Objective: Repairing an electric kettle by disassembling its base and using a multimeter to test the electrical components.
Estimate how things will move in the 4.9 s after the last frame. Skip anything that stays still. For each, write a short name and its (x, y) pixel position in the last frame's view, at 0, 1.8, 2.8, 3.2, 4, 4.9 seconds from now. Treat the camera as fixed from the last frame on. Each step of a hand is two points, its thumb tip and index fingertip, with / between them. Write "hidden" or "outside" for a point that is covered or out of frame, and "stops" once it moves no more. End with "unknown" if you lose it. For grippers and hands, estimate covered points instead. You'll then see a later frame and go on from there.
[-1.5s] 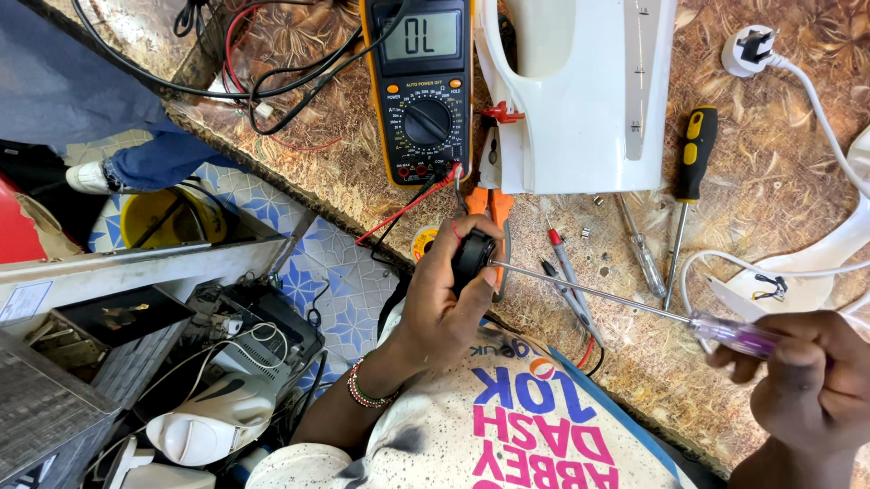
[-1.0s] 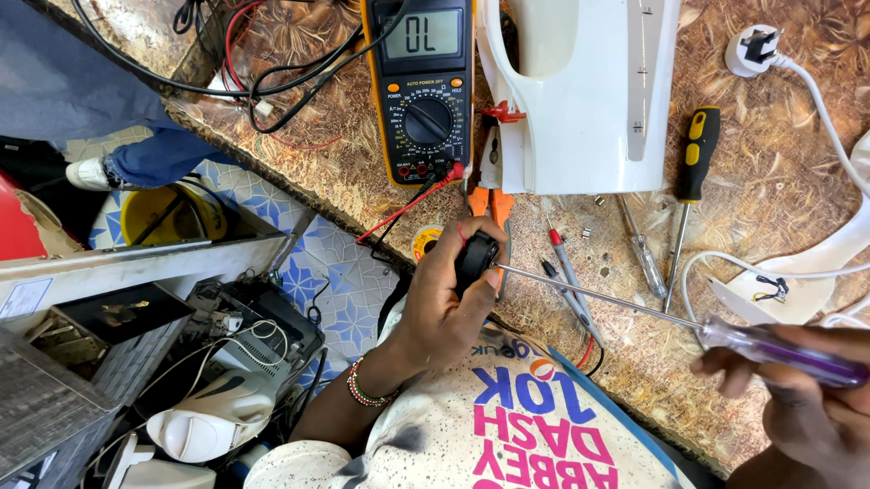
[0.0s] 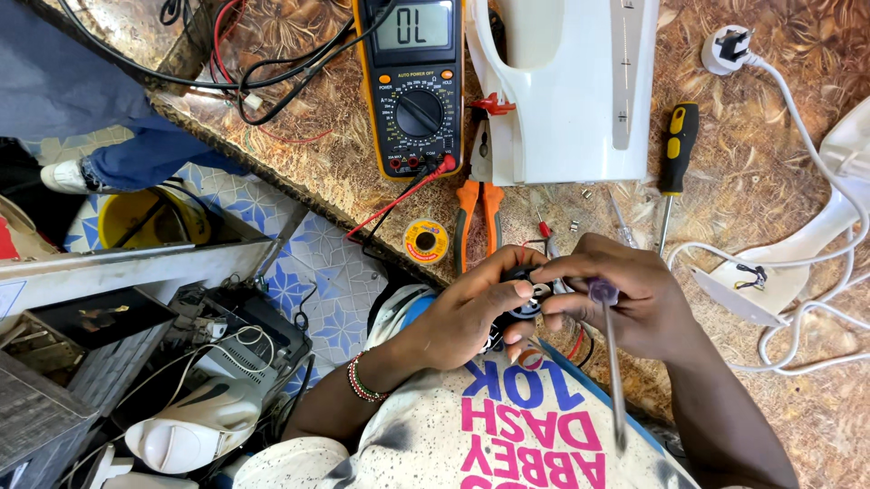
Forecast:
round black kettle connector with wires: (523, 297) (471, 251) (382, 251) (302, 242) (403, 260) (429, 259)
purple-handled screwdriver: (609, 333) (695, 328) (583, 308) (488, 284) (587, 286) (629, 292)
left hand: (529, 289)/(553, 279) (478, 265)/(486, 228) (395, 266)/(394, 227) (316, 255)/(317, 218) (415, 280)/(405, 239) (442, 272)/(443, 243)
right hand: (552, 306)/(539, 266) (788, 360)/(764, 333) (668, 342)/(670, 317) (550, 318)/(561, 291) (648, 321)/(662, 280) (733, 316)/(702, 291)

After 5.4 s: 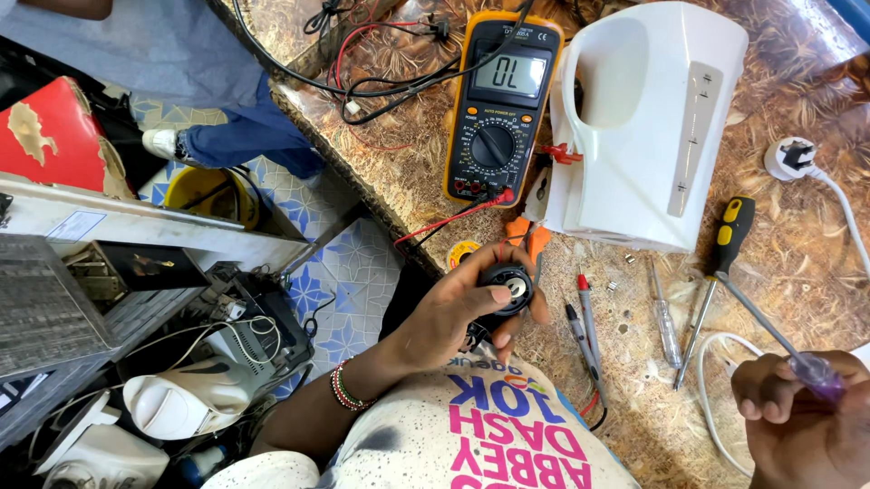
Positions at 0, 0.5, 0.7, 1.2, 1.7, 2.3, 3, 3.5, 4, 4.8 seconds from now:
round black kettle connector with wires: (506, 291) (483, 277) (489, 270) (455, 274) (499, 267) (487, 287) (503, 286) (508, 286) (509, 293) (510, 283)
purple-handled screwdriver: (782, 342) (791, 325) (725, 314) (676, 302) stops
red multimeter probe: (590, 316) (590, 316) (590, 316) (590, 316) (618, 324) (686, 362) (565, 353) (567, 352) (568, 356) (575, 354)
black multimeter probe: (582, 341) (582, 341) (582, 341) (582, 341) (632, 348) (711, 398) (593, 393) (596, 393) (599, 398) (604, 393)
left hand: (510, 292)/(525, 275) (492, 268)/(500, 264) (494, 256)/(504, 251) (453, 259)/(474, 247) (492, 276)/(510, 226) (523, 324)/(511, 264) (513, 302)/(532, 266) (517, 302)/(539, 268) (497, 291)/(548, 266) (510, 299)/(537, 264)
right hand: (865, 392)/(789, 376) (843, 397)/(812, 385) (732, 336)/(741, 339) (586, 351)/(620, 329) (615, 359)/(619, 345) (668, 390)/(689, 363) (569, 379)/(571, 347) (573, 383)/(575, 348) (574, 384)/(574, 351) (580, 378)/(581, 351)

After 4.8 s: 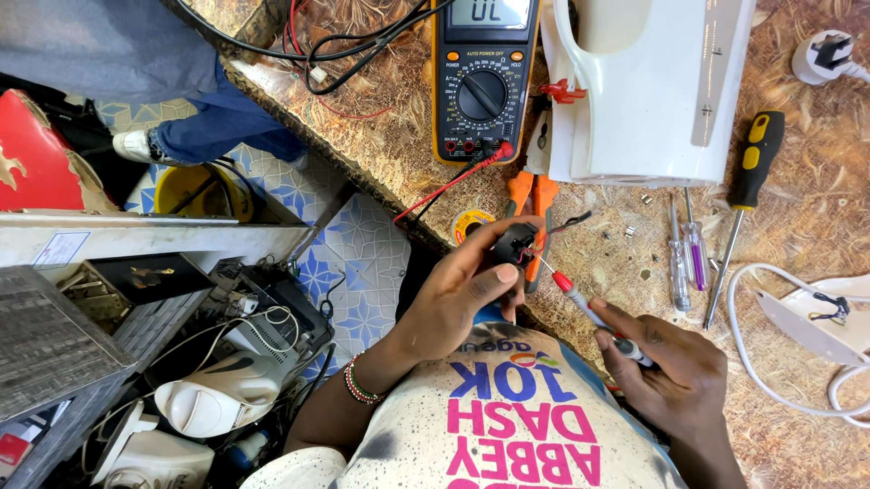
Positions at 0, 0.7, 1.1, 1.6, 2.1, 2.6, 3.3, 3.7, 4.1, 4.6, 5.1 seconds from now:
round black kettle connector with wires: (513, 250) (519, 260) (524, 259) (524, 258) (526, 258) (529, 263) (528, 267) (512, 272) (509, 274) (501, 263) (487, 309)
red multimeter probe: (591, 312) (592, 319) (595, 317) (595, 319) (596, 321) (595, 320) (593, 323) (579, 365) (572, 338) (555, 328) (559, 374)
black multimeter probe: (627, 349) (630, 358) (635, 357) (634, 358) (634, 359) (634, 360) (632, 362) (624, 373) (605, 357) (584, 343) (581, 313)
left hand: (515, 268)/(540, 224) (505, 257)/(556, 252) (510, 261)/(555, 236) (508, 260)/(548, 239) (506, 257)/(547, 233) (509, 261)/(557, 237) (507, 269)/(553, 239) (551, 306)/(529, 248) (556, 306)/(535, 255) (539, 282)/(528, 246) (516, 338)/(510, 306)
right hand: (599, 336)/(597, 308) (600, 344)/(599, 312) (605, 342)/(603, 311) (604, 342)/(601, 311) (604, 346)/(602, 315) (604, 346)/(604, 312) (601, 348)/(600, 315) (593, 378)/(578, 325) (582, 367)/(577, 317) (592, 359)/(571, 306) (585, 337)/(587, 301)

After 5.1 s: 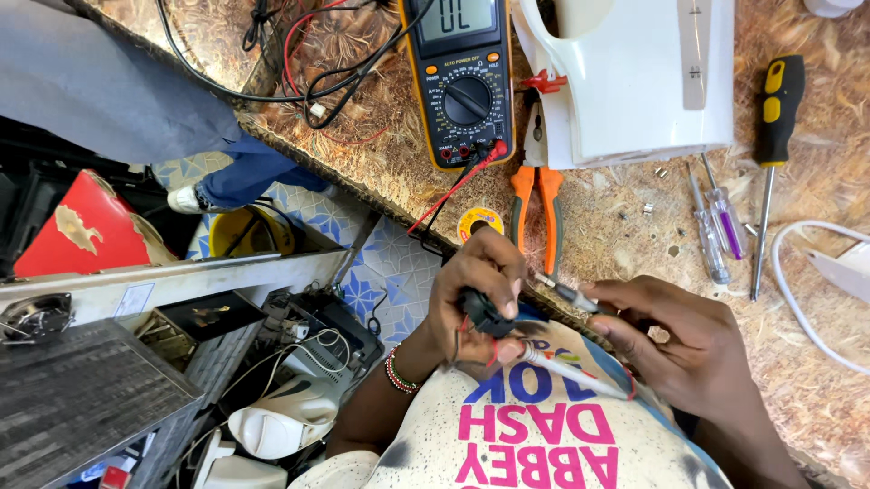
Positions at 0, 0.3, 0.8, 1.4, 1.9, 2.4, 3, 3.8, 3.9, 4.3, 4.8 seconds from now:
round black kettle connector with wires: (485, 312) (468, 287) (452, 201) (494, 248) (514, 245) (512, 244) (509, 244) (519, 245) (519, 245) (525, 224) (540, 229)
red multimeter probe: (564, 369) (551, 347) (442, 314) (439, 350) (461, 348) (461, 347) (459, 348) (477, 350) (476, 350) (572, 327) (652, 319)
black multimeter probe: (591, 304) (640, 306) (786, 280) (634, 320) (654, 309) (654, 308) (652, 306) (667, 307) (666, 307) (672, 292) (652, 274)
left hand: (517, 338)/(507, 307) (498, 312)/(488, 282) (431, 215)/(459, 182) (465, 266)/(512, 238) (487, 261)/(531, 236) (487, 261)/(529, 235) (486, 260)/(527, 235) (499, 258)/(539, 233) (501, 258)/(539, 233) (535, 222)/(544, 200) (507, 199)/(560, 180)
right hand: (600, 328)/(597, 291) (654, 310)/(640, 295) (836, 293)/(776, 271) (638, 328)/(609, 299) (655, 311)/(629, 290) (654, 308)/(630, 289) (654, 307)/(628, 287) (664, 309)/(641, 285) (663, 308)/(641, 286) (619, 312)/(628, 297) (640, 325)/(619, 289)

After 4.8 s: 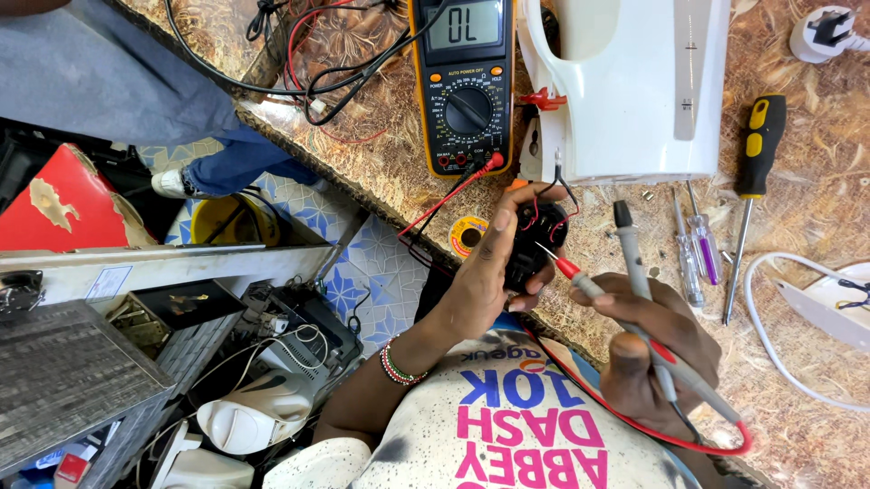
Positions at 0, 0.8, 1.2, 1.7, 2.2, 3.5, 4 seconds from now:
round black kettle connector with wires: (536, 240) (540, 245) (542, 246) (544, 244) (544, 238) (505, 254) (503, 255)
red multimeter probe: (639, 336) (629, 323) (635, 324) (633, 328) (604, 347) (411, 303) (409, 303)
black multimeter probe: (642, 292) (635, 280) (642, 281) (638, 286) (607, 274) (637, 333) (635, 333)
left hand: (506, 208)/(558, 195) (514, 210)/(567, 212) (515, 209)/(570, 214) (521, 213)/(571, 215) (551, 236)/(570, 222) (482, 245)/(585, 240) (481, 244)/(580, 241)
right hand: (627, 341)/(608, 304) (614, 321)/(596, 292) (620, 323)/(604, 293) (618, 325)/(603, 298) (565, 328)/(569, 292) (664, 341)/(621, 302) (660, 344)/(616, 302)

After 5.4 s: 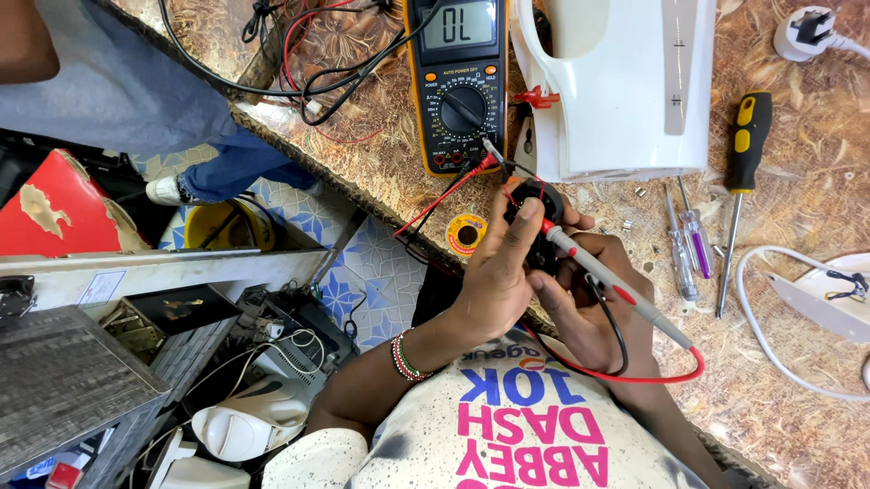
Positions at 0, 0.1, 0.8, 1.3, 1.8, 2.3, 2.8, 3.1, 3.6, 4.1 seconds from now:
round black kettle connector with wires: (538, 217) (545, 218) (562, 219) (551, 225) (520, 228) (518, 250) (528, 257) stops
red multimeter probe: (612, 284) (621, 284) (641, 281) (616, 255) (477, 306) (426, 307) (432, 307) stops
black multimeter probe: (593, 281) (590, 275) (594, 271) (578, 263) (709, 336) (658, 347) (661, 341) (662, 339) (662, 342) (669, 343)
left hand: (533, 206)/(549, 199) (542, 209)/(545, 188) (550, 211)/(558, 199) (540, 193)/(561, 193) (499, 207)/(540, 220) (496, 229)/(548, 245) (511, 236)/(560, 254) stops
right hand: (536, 276)/(568, 261) (539, 269)/(575, 262) (552, 252)/(579, 262) (547, 260)/(558, 256) (776, 352)/(676, 281) (639, 353)/(625, 309) (656, 347)/(621, 303) (653, 343)/(619, 303) (652, 344)/(619, 305) (656, 338)/(623, 307)

